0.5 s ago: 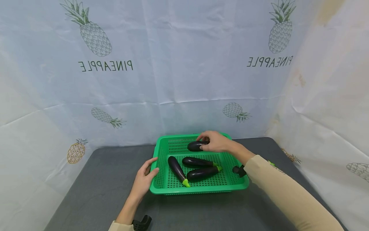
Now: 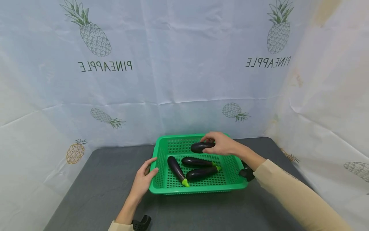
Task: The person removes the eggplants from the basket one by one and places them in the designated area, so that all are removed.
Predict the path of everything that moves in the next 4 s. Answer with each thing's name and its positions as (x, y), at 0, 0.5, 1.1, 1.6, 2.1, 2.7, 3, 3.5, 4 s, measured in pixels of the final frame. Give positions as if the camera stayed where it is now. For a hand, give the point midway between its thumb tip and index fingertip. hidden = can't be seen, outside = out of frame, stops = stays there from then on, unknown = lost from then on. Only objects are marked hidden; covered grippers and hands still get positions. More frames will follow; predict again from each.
dark purple eggplant: (204, 148) (211, 148) (220, 149) (226, 149) (233, 149) (244, 154) (250, 156) (258, 159) (262, 166)
right hand: (202, 148) (209, 150) (218, 150) (224, 151) (231, 151) (243, 155) (249, 157) (258, 160) (262, 167)

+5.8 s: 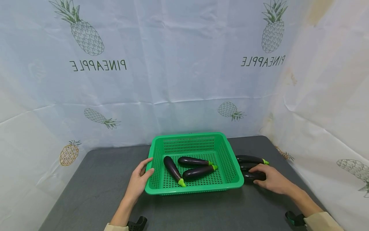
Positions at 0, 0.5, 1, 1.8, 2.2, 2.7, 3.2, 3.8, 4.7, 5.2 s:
dark purple eggplant: (256, 176) (256, 175) (255, 176) (262, 171) stops
left hand: (152, 165) (152, 164) (152, 164) (152, 164) (152, 164) (152, 164) (152, 164) (152, 164) (164, 162) (183, 162)
right hand: (253, 179) (252, 179) (253, 179) (248, 167) (246, 164) (236, 163) (234, 164) (231, 164) stops

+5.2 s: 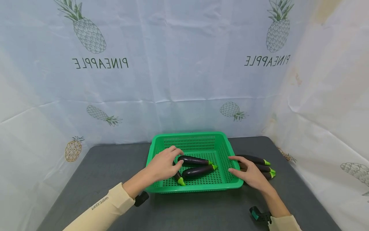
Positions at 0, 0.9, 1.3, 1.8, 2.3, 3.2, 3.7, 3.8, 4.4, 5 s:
dark purple eggplant: (198, 172) (198, 172) (198, 172) (200, 172) (200, 171) (199, 169) (198, 161) (197, 159) (191, 155) (180, 152)
dark purple eggplant: (194, 160) (194, 160) (194, 160) (194, 160) (202, 160) (192, 153) stops
left hand: (183, 161) (201, 163) (204, 164) (208, 167) (209, 170) (209, 171) (207, 162) (206, 160) (197, 155) (184, 153)

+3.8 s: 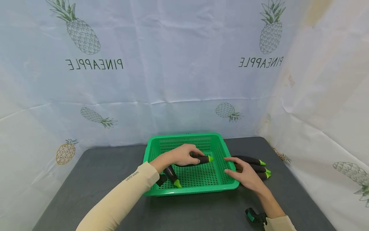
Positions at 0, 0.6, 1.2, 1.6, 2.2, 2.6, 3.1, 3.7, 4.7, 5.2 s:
dark purple eggplant: (193, 160) (186, 156) (176, 154) (166, 152) (147, 150) (137, 152) (128, 154) (123, 158) (124, 169) (123, 173)
left hand: (202, 161) (193, 156) (179, 154) (168, 152) (149, 150) (140, 151) (131, 153) (124, 157) (125, 169) (127, 173)

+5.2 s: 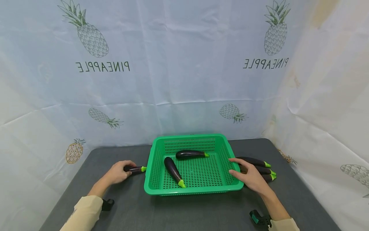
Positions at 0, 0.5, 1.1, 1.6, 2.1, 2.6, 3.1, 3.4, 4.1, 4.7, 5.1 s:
left hand: (132, 172) (134, 168) (135, 161) (145, 155) (161, 156) (173, 164) (179, 170) (179, 172) (181, 177) (181, 180) (185, 174)

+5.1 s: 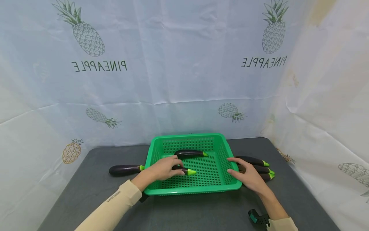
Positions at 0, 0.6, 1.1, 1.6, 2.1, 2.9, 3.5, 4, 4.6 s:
dark purple eggplant: (176, 169) (175, 167) (172, 167) (165, 167) (151, 164) (133, 163) (126, 166) (125, 170) (126, 176)
left hand: (184, 174) (182, 171) (178, 171) (171, 171) (157, 167) (137, 165) (130, 167) (130, 172) (132, 178)

